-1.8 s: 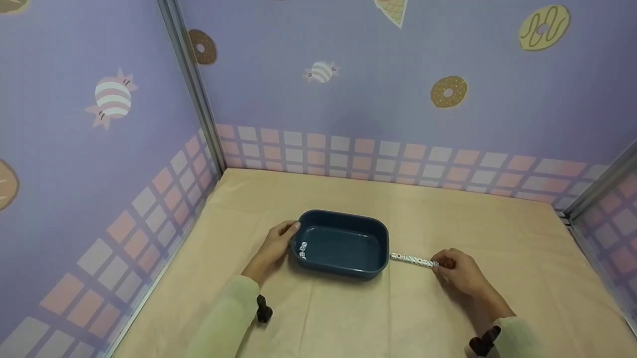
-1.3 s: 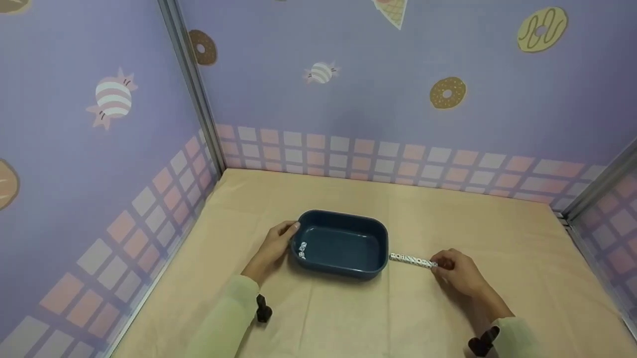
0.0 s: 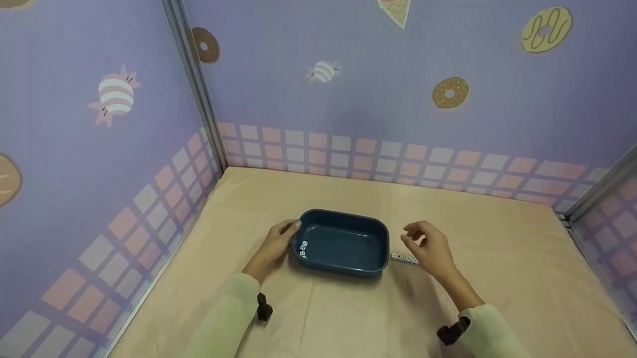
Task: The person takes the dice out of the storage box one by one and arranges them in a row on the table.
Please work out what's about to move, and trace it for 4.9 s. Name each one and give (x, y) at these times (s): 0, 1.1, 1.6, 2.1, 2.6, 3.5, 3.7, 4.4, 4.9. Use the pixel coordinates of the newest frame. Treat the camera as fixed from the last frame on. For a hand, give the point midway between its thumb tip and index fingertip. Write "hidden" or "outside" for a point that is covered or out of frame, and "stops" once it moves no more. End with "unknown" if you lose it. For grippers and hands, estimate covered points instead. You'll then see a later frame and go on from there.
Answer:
small white die: (305, 244) (305, 244) (305, 244) (305, 244) (305, 244) (305, 246) (308, 238) (399, 237) (442, 259)
right hand: (399, 230) (344, 232) (324, 226) (311, 227) (301, 228) (302, 240) (304, 235) (394, 236) (438, 256)

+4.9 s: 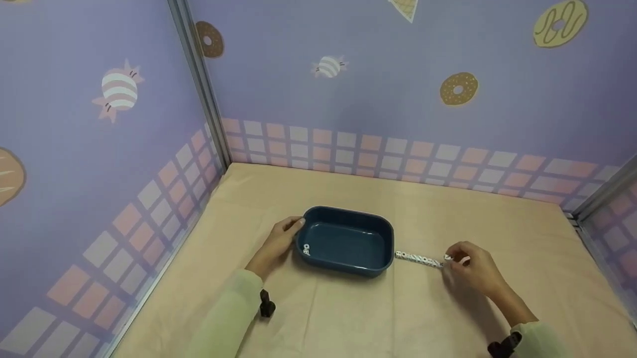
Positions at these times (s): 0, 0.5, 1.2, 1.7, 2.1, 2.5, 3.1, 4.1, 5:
small white die: (307, 247) (307, 247) (307, 247) (307, 247) (307, 247) (307, 247) (307, 247) (307, 247) (317, 239)
right hand: (443, 254) (442, 262) (438, 249) (376, 228) (338, 220) (315, 213) (310, 235) (305, 245) (316, 237)

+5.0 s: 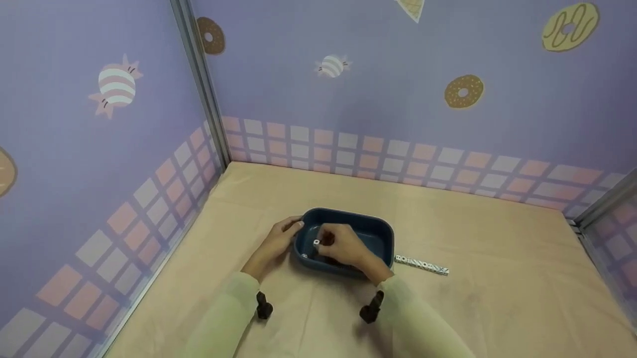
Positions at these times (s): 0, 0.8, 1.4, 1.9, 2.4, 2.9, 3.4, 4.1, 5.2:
small white die: (317, 242) (434, 248) (454, 269) stops
right hand: (315, 240) (429, 247) (449, 268) (448, 268) (443, 267) (444, 263) (393, 227) (316, 234) (307, 251)

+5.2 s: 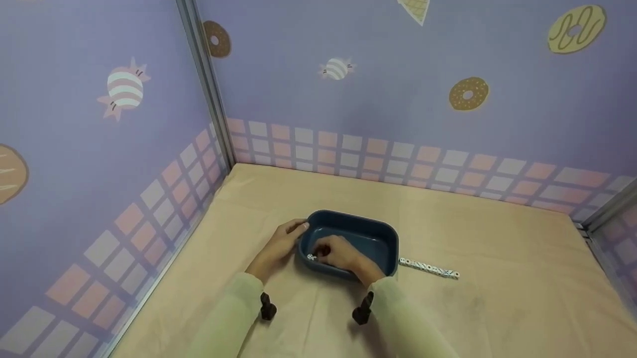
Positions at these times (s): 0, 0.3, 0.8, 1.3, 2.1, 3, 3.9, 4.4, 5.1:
small white die: (315, 259) (316, 255) (321, 251) (332, 239) (440, 240) (463, 272) (463, 277) stops
right hand: (310, 252) (312, 249) (315, 245) (330, 235) (433, 236) (459, 268) (453, 273) (452, 272) (446, 255)

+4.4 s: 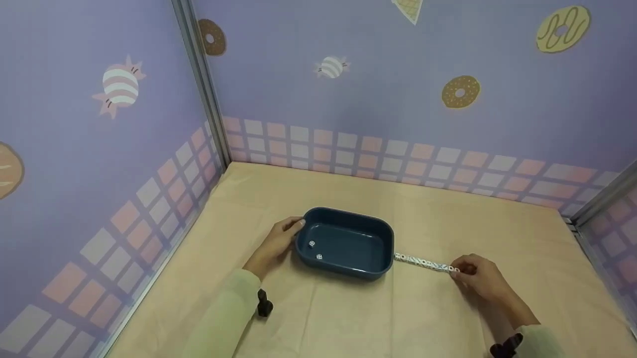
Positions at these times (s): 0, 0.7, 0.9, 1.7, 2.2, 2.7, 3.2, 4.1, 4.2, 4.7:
small white die: (312, 244) (312, 244) (312, 244) (312, 244) (312, 244) (312, 244) (312, 244) (340, 235) (356, 236) (433, 243)
right hand: (446, 266) (440, 250) (410, 238) (335, 219) (329, 220) (314, 222) (308, 241) (336, 232) (351, 234) (428, 240)

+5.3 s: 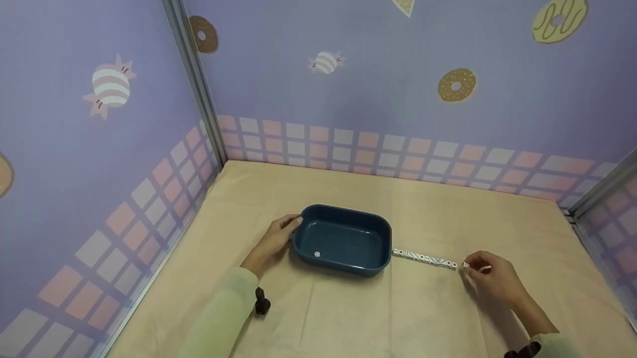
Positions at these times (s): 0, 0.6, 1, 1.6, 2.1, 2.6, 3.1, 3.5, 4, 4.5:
right hand: (461, 262) (459, 265) (453, 263) (450, 262) (429, 239) (345, 239) (320, 248) stops

